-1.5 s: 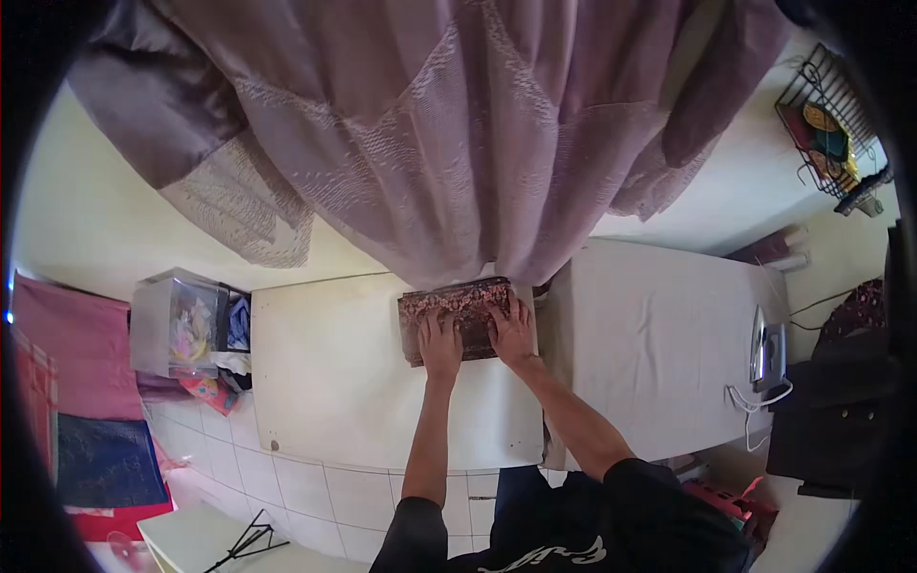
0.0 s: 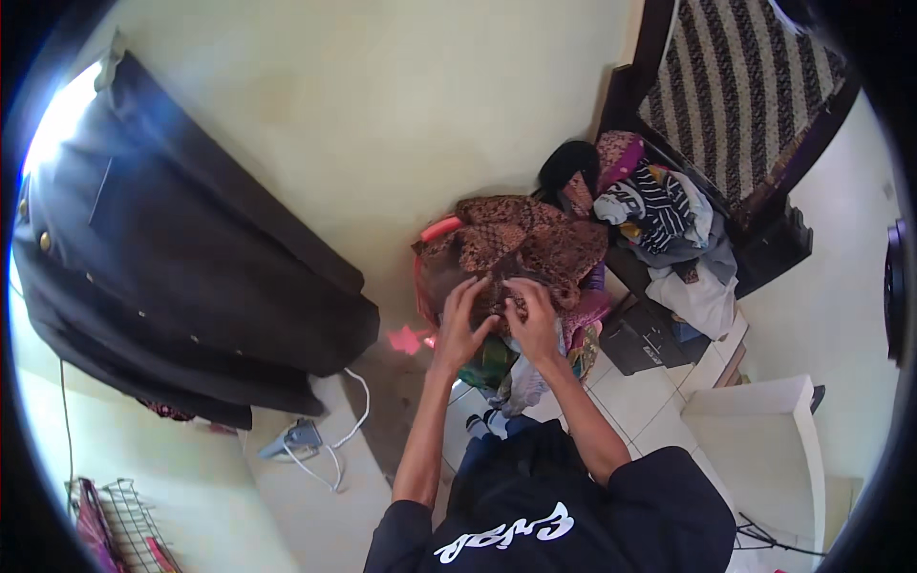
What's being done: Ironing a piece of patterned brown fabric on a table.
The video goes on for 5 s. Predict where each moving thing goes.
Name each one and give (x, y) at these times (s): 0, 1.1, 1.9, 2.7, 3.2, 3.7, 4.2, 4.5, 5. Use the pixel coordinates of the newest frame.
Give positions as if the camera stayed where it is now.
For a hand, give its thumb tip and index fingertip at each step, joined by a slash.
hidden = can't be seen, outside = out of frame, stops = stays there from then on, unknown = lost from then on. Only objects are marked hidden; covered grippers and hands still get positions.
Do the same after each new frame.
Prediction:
large patterned brown fabric: (516, 251) (505, 260) (468, 240) (308, 319) (246, 489) outside (328, 553) (334, 537) (336, 539)
left hand: (494, 319)/(482, 280) (446, 253)/(441, 233) (399, 211)/(370, 183) (217, 311)/(186, 287) (174, 550)/(161, 552) outside outside outside (351, 547)/(355, 570)
right hand: (511, 304)/(511, 281) (499, 254)/(512, 219) (549, 221)/(542, 200) (417, 297)/(399, 227) (293, 365)/(290, 349) (257, 517)/(264, 513) (287, 524)/(262, 495) (320, 505)/(290, 488) (334, 502)/(310, 489)

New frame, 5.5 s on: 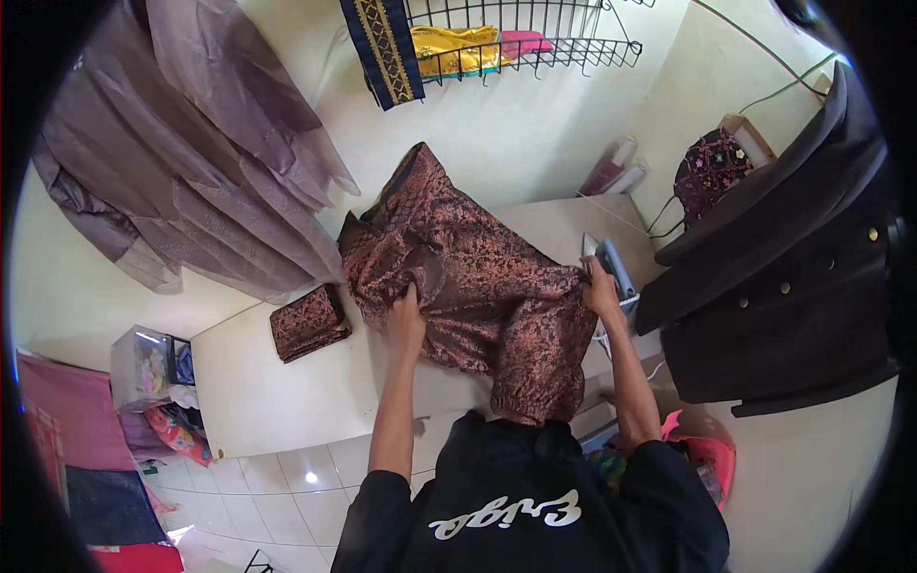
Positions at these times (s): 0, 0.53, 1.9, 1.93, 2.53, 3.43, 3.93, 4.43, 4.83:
large patterned brown fabric: (473, 284) (466, 292) (450, 312) (461, 309) (477, 316) (468, 315) (473, 313) (476, 315) (482, 311)
left hand: (412, 312)/(411, 283) (427, 338)/(404, 341) (359, 336)/(336, 342) (370, 329)/(349, 333) (396, 329)/(377, 280) (388, 267)/(368, 263) (365, 270)/(361, 280) (451, 313)/(434, 301) (443, 293)/(432, 291)
right hand: (585, 285)/(584, 259) (571, 339)/(584, 344) (525, 257)/(532, 251) (527, 260)/(535, 251) (585, 352)/(591, 350) (544, 234)/(553, 232) (553, 234)/(563, 223) (470, 258)/(468, 258) (499, 258)/(486, 251)

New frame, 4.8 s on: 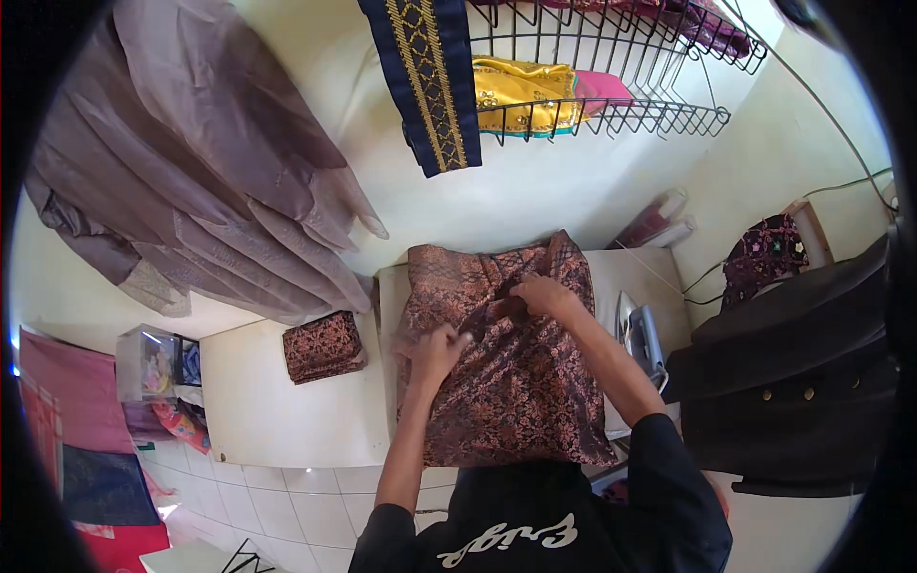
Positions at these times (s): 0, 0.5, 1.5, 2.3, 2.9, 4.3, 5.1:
left hand: (463, 342)/(452, 337) (471, 286)/(464, 278) (422, 350)/(389, 344) (402, 370)/(377, 374) (413, 427)/(411, 413) (407, 289)/(396, 291) (462, 304)/(454, 280)
right hand: (525, 306)/(511, 297) (513, 289)/(510, 281) (461, 271)/(464, 250) (538, 273)/(557, 256) (588, 395)/(591, 394) (467, 269)/(469, 260) (495, 279)/(496, 253)

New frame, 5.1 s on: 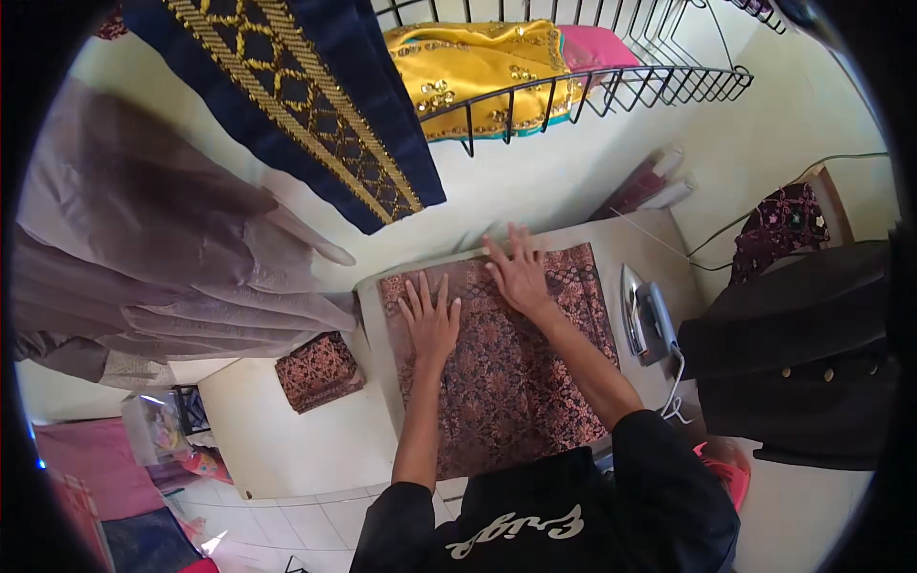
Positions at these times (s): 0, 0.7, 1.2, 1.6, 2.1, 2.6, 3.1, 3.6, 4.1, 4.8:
large patterned brown fabric: (499, 365) (499, 365) (506, 361) (507, 360) (511, 369) (508, 382) (504, 372) (502, 367) (497, 363) (493, 366)
left hand: (457, 302)/(444, 276) (434, 338)/(423, 322) (433, 378)/(428, 367) (498, 389)/(453, 362) (452, 389)/(447, 368) (499, 449)/(487, 440) (470, 438)/(459, 430) (454, 449)/(452, 442) (451, 449)/(448, 443) (448, 346)/(423, 326)
right hand: (489, 270)/(485, 241) (539, 284)/(543, 266) (467, 378)/(463, 350) (550, 365)/(547, 350) (613, 375)/(605, 362) (563, 347)/(579, 318) (495, 310)/(500, 281) (488, 306)/(482, 281) (487, 297)/(486, 278) (500, 301)/(503, 278)

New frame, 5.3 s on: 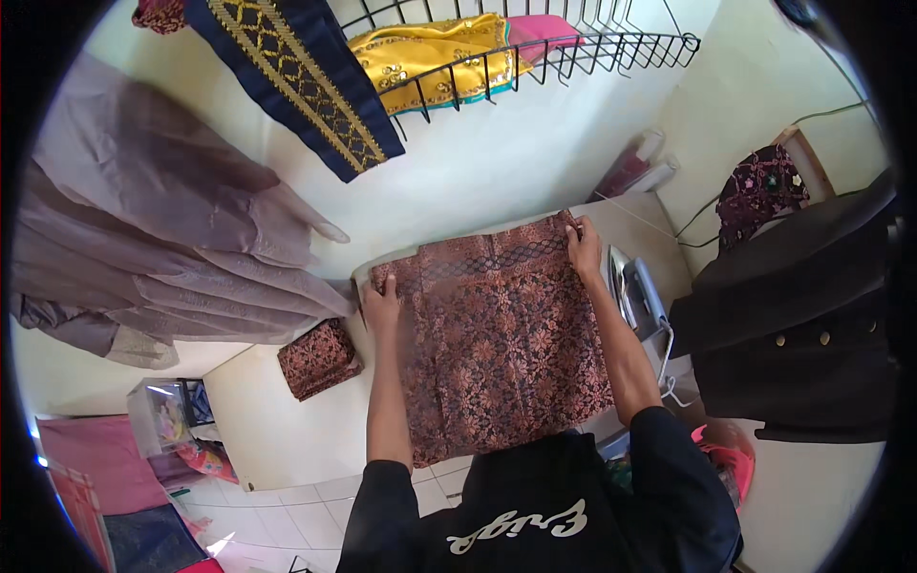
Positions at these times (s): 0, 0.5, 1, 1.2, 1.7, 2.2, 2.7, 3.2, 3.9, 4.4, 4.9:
blue and silver iron: (636, 295) (636, 295) (636, 295) (636, 295) (628, 276) (537, 282) (543, 267) (537, 253) (564, 246) (568, 258) (583, 309)
left hand: (389, 279)/(366, 277) (436, 270)/(421, 259) (482, 284)/(474, 260) (493, 285)/(483, 262) (517, 304)/(505, 277) (532, 317)/(502, 293) (529, 322)/(508, 296) (535, 309)/(513, 285) (538, 291)/(523, 260) (541, 293)/(531, 254) (544, 293)/(535, 253)
right hand: (569, 225)/(577, 224) (567, 226)/(573, 223) (518, 265)/(515, 240) (571, 266)/(585, 238) (625, 271)/(642, 262) (524, 282)/(530, 260) (529, 273)/(538, 254) (523, 254)/(531, 233) (551, 220)/(570, 221) (556, 234)/(577, 236) (575, 285)/(596, 286)

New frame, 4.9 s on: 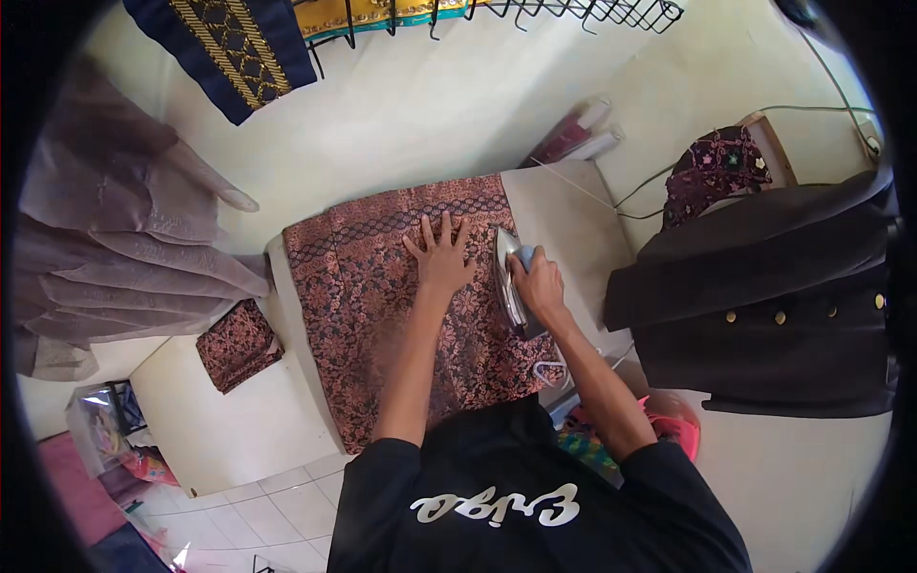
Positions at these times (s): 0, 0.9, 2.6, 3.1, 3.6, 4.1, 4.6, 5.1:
blue and silver iron: (519, 281) (490, 218) (414, 213) (372, 223) (337, 228) (337, 229) (335, 248) (338, 256)
left hand: (474, 263)/(465, 220) (465, 258)/(440, 225) (394, 258)/(371, 241) (367, 269)/(332, 257) (364, 273)/(322, 263) (363, 286)/(319, 273) (359, 291)/(321, 282) (363, 302)/(338, 297)
right hand: (509, 254)/(532, 256) (477, 204)/(496, 188) (400, 208)/(407, 187) (359, 229)/(366, 203) (325, 241)/(331, 213) (317, 240)/(329, 214) (318, 257)/(327, 231) (318, 266)/(328, 239)

